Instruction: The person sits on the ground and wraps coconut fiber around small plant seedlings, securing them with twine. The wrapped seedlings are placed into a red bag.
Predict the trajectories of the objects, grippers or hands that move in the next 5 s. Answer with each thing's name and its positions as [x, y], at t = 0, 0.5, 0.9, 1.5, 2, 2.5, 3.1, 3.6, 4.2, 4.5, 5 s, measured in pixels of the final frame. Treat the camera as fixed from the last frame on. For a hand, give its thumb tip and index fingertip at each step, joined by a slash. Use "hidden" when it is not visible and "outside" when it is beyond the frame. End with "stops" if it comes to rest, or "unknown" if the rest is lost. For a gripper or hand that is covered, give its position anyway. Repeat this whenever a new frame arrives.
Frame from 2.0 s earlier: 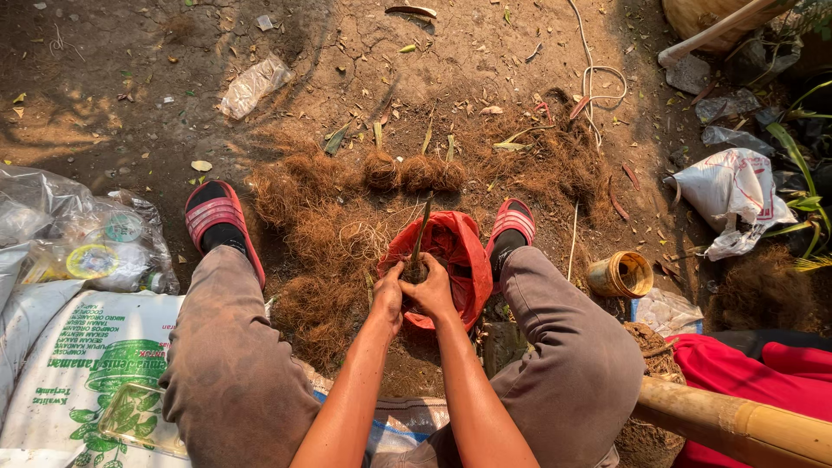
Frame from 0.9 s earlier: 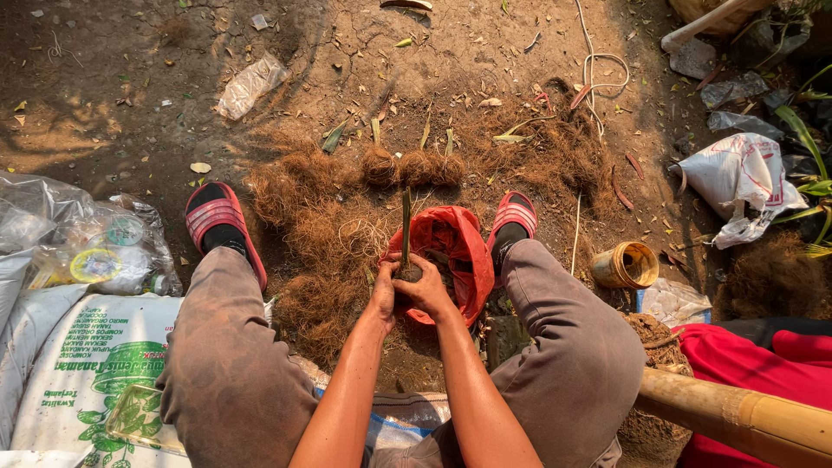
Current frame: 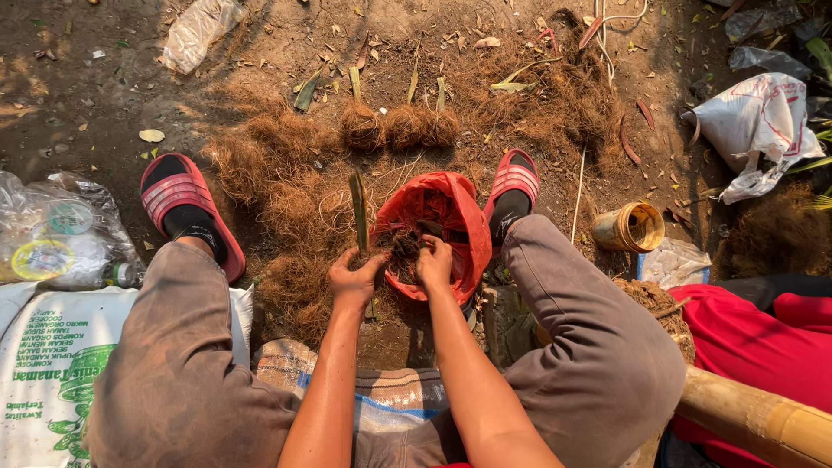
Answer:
seedling with soil root ball: [361, 247] [364, 244] [363, 251] [377, 262] [385, 268] [384, 271] [392, 263] [395, 259] [394, 255] [399, 252] [412, 258]
left hand: [381, 258]/[371, 252] [381, 252]/[373, 248] [380, 258]/[368, 256] [379, 255]/[388, 257] [387, 263]/[393, 268] [386, 262]/[398, 266] [414, 278]/[394, 257] [383, 258]/[387, 244] [404, 263]/[391, 245] [407, 265]/[392, 245] [409, 267]/[407, 253]
right hand: [424, 249]/[425, 238] [395, 249]/[408, 224] [411, 236]/[422, 229] [404, 261]/[415, 244] [404, 273]/[412, 250] [419, 254]/[429, 252] [432, 253]/[441, 243] [414, 280]/[417, 270] [408, 274]/[414, 261] [417, 255]/[419, 231] [448, 242]/[415, 243]

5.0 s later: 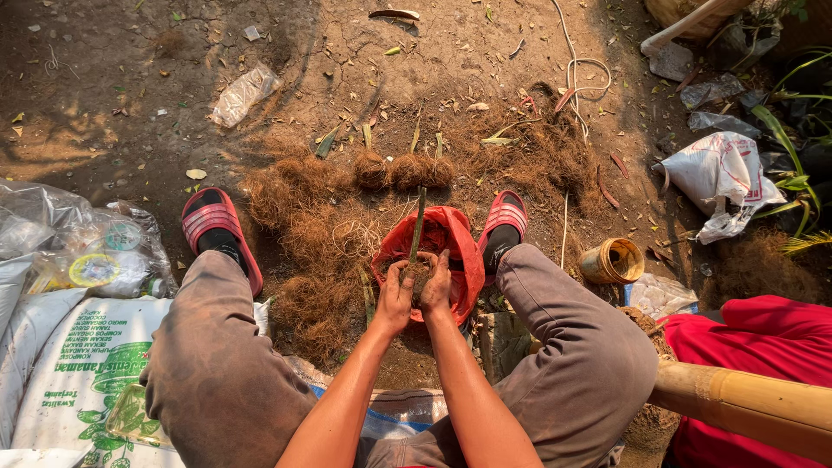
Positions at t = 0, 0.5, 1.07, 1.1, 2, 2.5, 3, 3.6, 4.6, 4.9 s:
seedling with soil root ball: [415, 269] [417, 268] [414, 266] [415, 267] [426, 190] [407, 224] [416, 233] [412, 236] [425, 228] [419, 227]
left hand: [412, 274]/[411, 265] [431, 288]/[414, 253] [407, 270]/[412, 259] [407, 269]/[412, 258] [432, 209]/[426, 195] [431, 238]/[414, 208] [434, 247]/[426, 223] [433, 241]/[423, 223] [424, 247]/[423, 216] [421, 244]/[415, 211]
right hand: [448, 253]/[418, 256] [455, 243]/[421, 249] [436, 250]/[422, 255] [435, 251]/[422, 254] [469, 177]/[430, 180] [467, 216]/[436, 194] [461, 220]/[434, 211] [456, 224]/[435, 213] [463, 215]/[426, 215] [449, 212]/[416, 215]

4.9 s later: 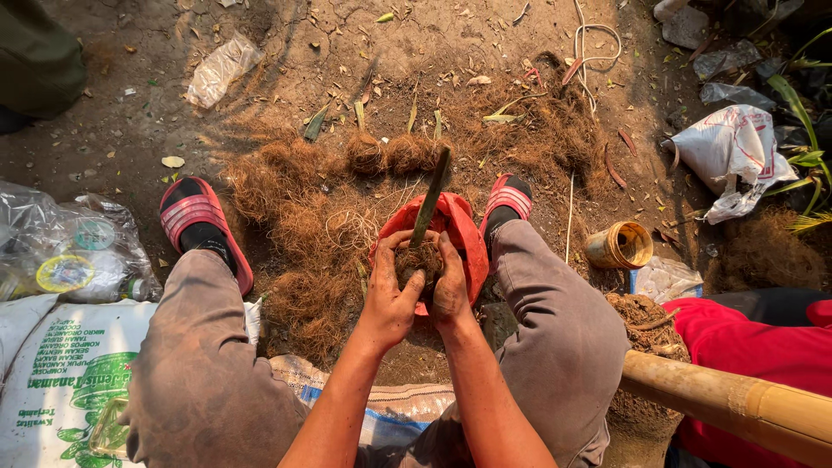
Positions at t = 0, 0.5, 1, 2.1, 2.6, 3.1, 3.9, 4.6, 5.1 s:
seedling with soil root ball: [417, 254] [423, 247] [426, 244] [442, 226] [380, 216] [378, 223] [413, 240] [406, 239] [404, 248]
left hand: [420, 275]/[413, 237] [407, 268]/[413, 232] [409, 242]/[409, 224] [418, 241]/[414, 220] [405, 227]/[381, 213] [399, 229]/[375, 223] [433, 245]/[406, 234] [426, 248]/[403, 228] [426, 262]/[407, 234]
right hand: [450, 235]/[413, 238] [464, 231]/[415, 227] [459, 229]/[421, 227] [435, 227]/[432, 216] [425, 250]/[426, 242] [405, 272]/[409, 256] [401, 278]/[414, 269] [414, 254]/[419, 259] [447, 227]/[447, 230]

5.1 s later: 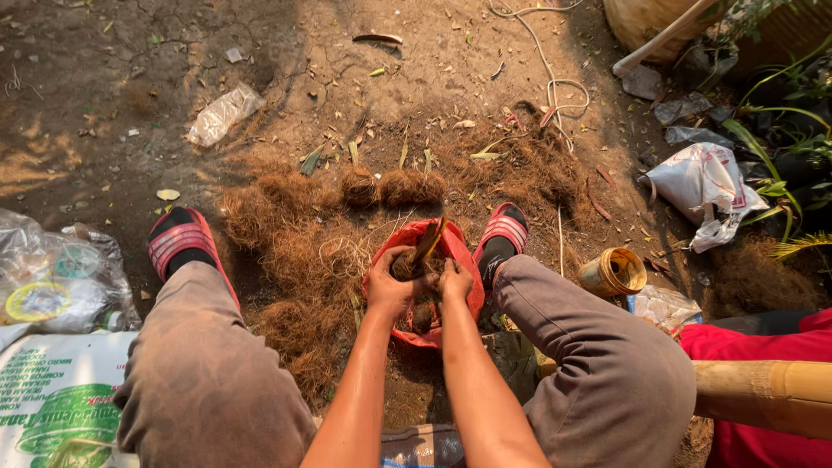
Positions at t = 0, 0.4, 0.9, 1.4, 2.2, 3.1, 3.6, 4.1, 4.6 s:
seedling with soil root ball: [411, 263] [416, 262] [403, 257] [413, 253] [425, 267] [425, 274] [427, 286] [419, 282] [413, 285]
left hand: [434, 275]/[413, 250] [434, 270]/[420, 248] [424, 258]/[409, 251] [406, 250]/[398, 239] [433, 279]/[419, 266] [439, 300]/[425, 268] [425, 321]/[422, 279] [423, 296]/[410, 270] [410, 294]/[405, 273]
right hand: [448, 255]/[447, 259] [461, 251]/[462, 252] [443, 260]/[452, 258] [428, 271]/[433, 253] [461, 260]/[444, 255] [453, 256]/[424, 262] [415, 287]/[416, 267] [449, 268]/[412, 269] [428, 271]/[418, 264]

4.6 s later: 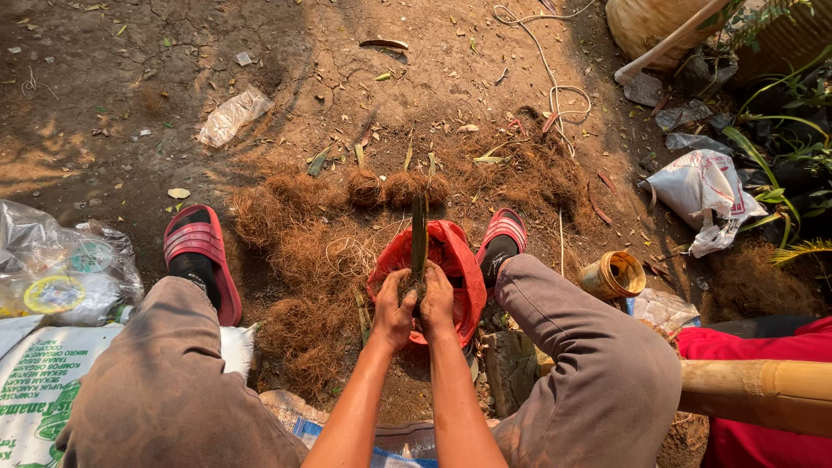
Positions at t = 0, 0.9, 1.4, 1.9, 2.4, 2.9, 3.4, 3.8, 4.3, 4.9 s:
right hand: [430, 269]/[421, 262] [431, 277]/[424, 266] [431, 276]/[424, 266] [426, 283]/[419, 273] [437, 280]/[423, 264] [432, 280]/[423, 261] [435, 278]/[420, 260] [442, 282]/[416, 264] [465, 275]/[427, 268] [444, 268]/[413, 271]

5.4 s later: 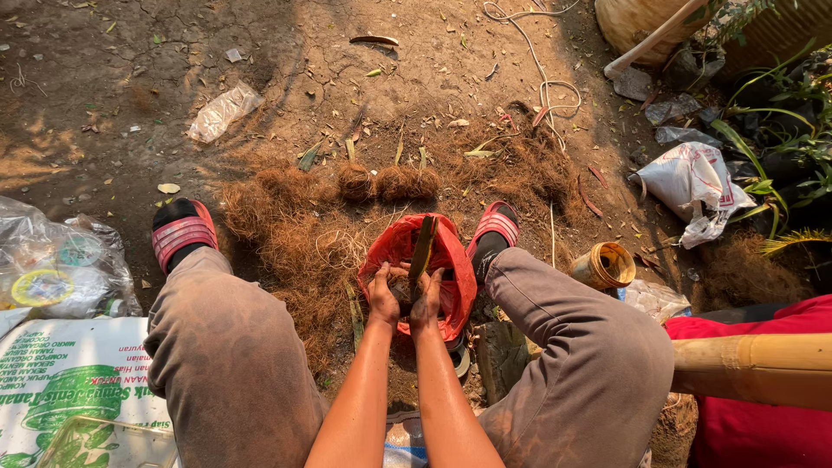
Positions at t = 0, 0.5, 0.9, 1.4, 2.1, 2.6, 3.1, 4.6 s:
left hand: [385, 266]/[404, 273] [398, 264]/[404, 267] [388, 263]/[387, 277] [406, 280]/[405, 283] [412, 294]/[400, 274] [411, 286]/[410, 275] [395, 285]/[379, 267] [376, 272]/[395, 264]
right hand: [443, 267]/[405, 264] [436, 268]/[409, 266] [431, 274]/[415, 268] [439, 275]/[419, 271] [438, 280]/[416, 274] [438, 275]/[418, 270] [429, 277]/[407, 275] [429, 267]/[405, 263]

